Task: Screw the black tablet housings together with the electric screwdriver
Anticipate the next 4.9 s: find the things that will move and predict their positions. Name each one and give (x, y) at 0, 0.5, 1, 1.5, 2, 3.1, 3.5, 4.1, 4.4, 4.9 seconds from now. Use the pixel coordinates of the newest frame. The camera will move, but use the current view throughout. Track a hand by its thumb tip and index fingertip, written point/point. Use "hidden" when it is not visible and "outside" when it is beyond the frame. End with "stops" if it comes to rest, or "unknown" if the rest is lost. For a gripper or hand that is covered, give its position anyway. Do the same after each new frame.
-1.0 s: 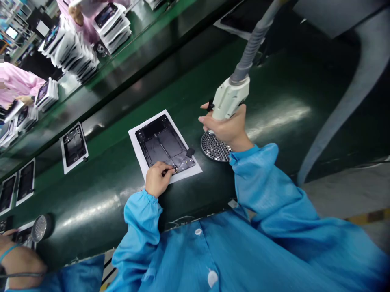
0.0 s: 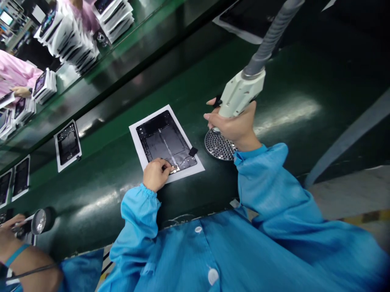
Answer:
white electric screwdriver: (239, 97) (240, 98) (184, 128) (180, 138) (180, 134) (238, 90) (237, 92) (200, 122) (183, 134) (181, 139)
black tablet housing on white sheet: (165, 144) (166, 143) (161, 135) (161, 133) (160, 133) (164, 139) (164, 139) (163, 136) stops
left hand: (172, 167)/(171, 169) (172, 170)/(176, 168) (173, 160)/(177, 156) (173, 161)/(178, 155) (173, 160)/(177, 156) (176, 164)/(171, 168) (176, 165)/(171, 168) (176, 163)/(175, 156) stops
right hand: (204, 114)/(207, 108) (201, 113)/(208, 107) (163, 143)/(165, 139) (162, 150)/(161, 143) (159, 150)/(163, 144) (203, 109)/(208, 101) (202, 110)/(207, 103) (170, 141)/(173, 131) (160, 150)/(163, 143) (159, 155)/(162, 146)

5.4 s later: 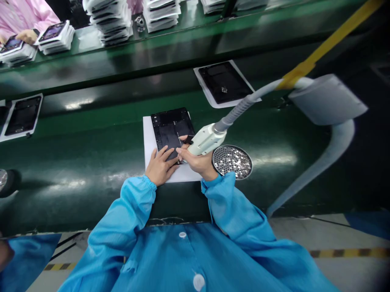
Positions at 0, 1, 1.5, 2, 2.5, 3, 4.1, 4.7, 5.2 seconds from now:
white electric screwdriver: (206, 140) (204, 144) (204, 145) (202, 145) (237, 131) (248, 129) (201, 138) (194, 141) (190, 140)
black tablet housing on white sheet: (173, 135) (175, 135) (175, 136) (175, 136) (175, 140) (173, 148) (121, 100) (108, 100) (108, 100)
black tablet housing on white sheet: (225, 83) (225, 83) (225, 83) (225, 83) (225, 83) (225, 83) (225, 83) (225, 83) (268, 50)
left hand: (178, 166)/(179, 159) (179, 166)/(180, 159) (179, 166)/(180, 159) (179, 166)/(180, 159) (176, 169)/(172, 168) (151, 162)/(147, 164) (106, 103)/(100, 101) (169, 111)/(169, 110) (174, 106)/(175, 106)
right hand: (175, 149)/(178, 143) (175, 153)/(178, 145) (174, 154)/(177, 146) (175, 154)/(177, 150) (191, 142)/(201, 128) (204, 138)/(214, 127) (189, 142)/(191, 139) (187, 141)/(186, 137) (186, 143)/(184, 134)

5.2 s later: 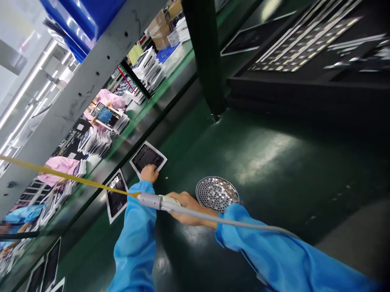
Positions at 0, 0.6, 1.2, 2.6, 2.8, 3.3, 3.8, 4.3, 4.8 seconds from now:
white electric screwdriver: (171, 204) (201, 172) (208, 161) (207, 164) (207, 165) (207, 169) (181, 192) (182, 197) (204, 168)
black tablet housing on white sheet: (148, 161) (165, 208) (159, 217) (163, 208) (164, 207) (163, 208) (159, 206) stops
left hand: (156, 172)/(158, 171) (187, 226)/(188, 223) (174, 210)/(174, 206) (188, 219)/(190, 220) (188, 219)/(188, 218) (190, 226)/(194, 220) (190, 219)/(192, 212) (191, 219)/(193, 212) (189, 217)/(190, 210)
right hand: (170, 210)/(164, 203) (183, 189)/(187, 183) (191, 175)/(192, 170) (188, 178)/(191, 172) (188, 178)/(192, 175) (186, 184)/(188, 178) (168, 208)/(169, 200) (169, 211)/(169, 202) (185, 184)/(187, 179)

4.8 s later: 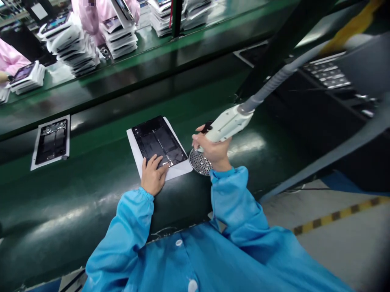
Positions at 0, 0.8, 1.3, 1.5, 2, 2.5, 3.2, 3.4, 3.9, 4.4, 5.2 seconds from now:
white electric screwdriver: (227, 125) (229, 118) (228, 119) (231, 119) (179, 143) (172, 151) (234, 117) (227, 116) (223, 117) (231, 117) (176, 141)
right hand: (192, 136)/(196, 132) (200, 128)/(204, 123) (200, 129)/(203, 123) (200, 128)/(205, 123) (157, 153)/(161, 146) (151, 161)/(156, 157) (200, 128)/(205, 121) (198, 127)/(202, 120) (196, 127)/(199, 123) (196, 129)/(200, 123) (157, 152)/(159, 145)

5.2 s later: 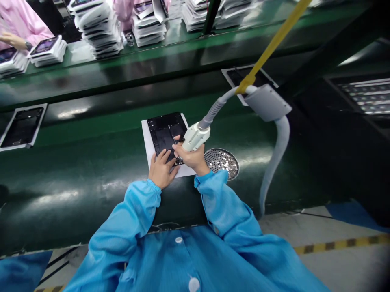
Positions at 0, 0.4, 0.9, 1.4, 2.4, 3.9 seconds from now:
white electric screwdriver: (195, 137) (204, 134) (198, 135) (197, 136) (221, 129) (249, 119)
black tablet housing on white sheet: (169, 140) (170, 139) (171, 138) (170, 138) (176, 142) (140, 101)
left hand: (178, 167)/(177, 159) (178, 166)/(176, 160) (177, 166)/(176, 160) (178, 166)/(176, 159) (175, 169)/(176, 161) (116, 105)/(115, 106)
right hand: (172, 145)/(175, 138) (178, 142)/(181, 134) (174, 143)/(177, 135) (173, 144)/(177, 136) (191, 135)/(195, 128) (237, 122)/(241, 117)

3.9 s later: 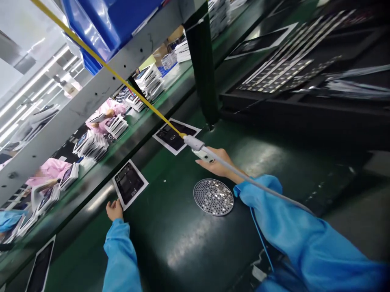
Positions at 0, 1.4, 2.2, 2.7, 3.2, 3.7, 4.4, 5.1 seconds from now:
white electric screwdriver: (204, 153) (203, 153) (201, 156) (203, 155) (200, 156) (200, 155) (203, 157) (195, 158)
black tablet housing on white sheet: (130, 183) (125, 195) stops
black tablet housing on white sheet: (176, 135) (176, 135) (176, 135) (176, 135) (176, 135) (176, 135) (176, 135) (150, 158)
round perforated screw tray: (213, 196) (212, 186) (203, 192) (198, 184) (191, 188) (203, 192) (211, 190) (211, 190)
left hand: (117, 195)/(117, 195) (226, 204)/(205, 172) (219, 200)/(197, 174) (212, 194)/(192, 173) (188, 178)/(174, 175) (204, 204)/(200, 196) (223, 210)/(224, 211) (158, 171)/(160, 169)

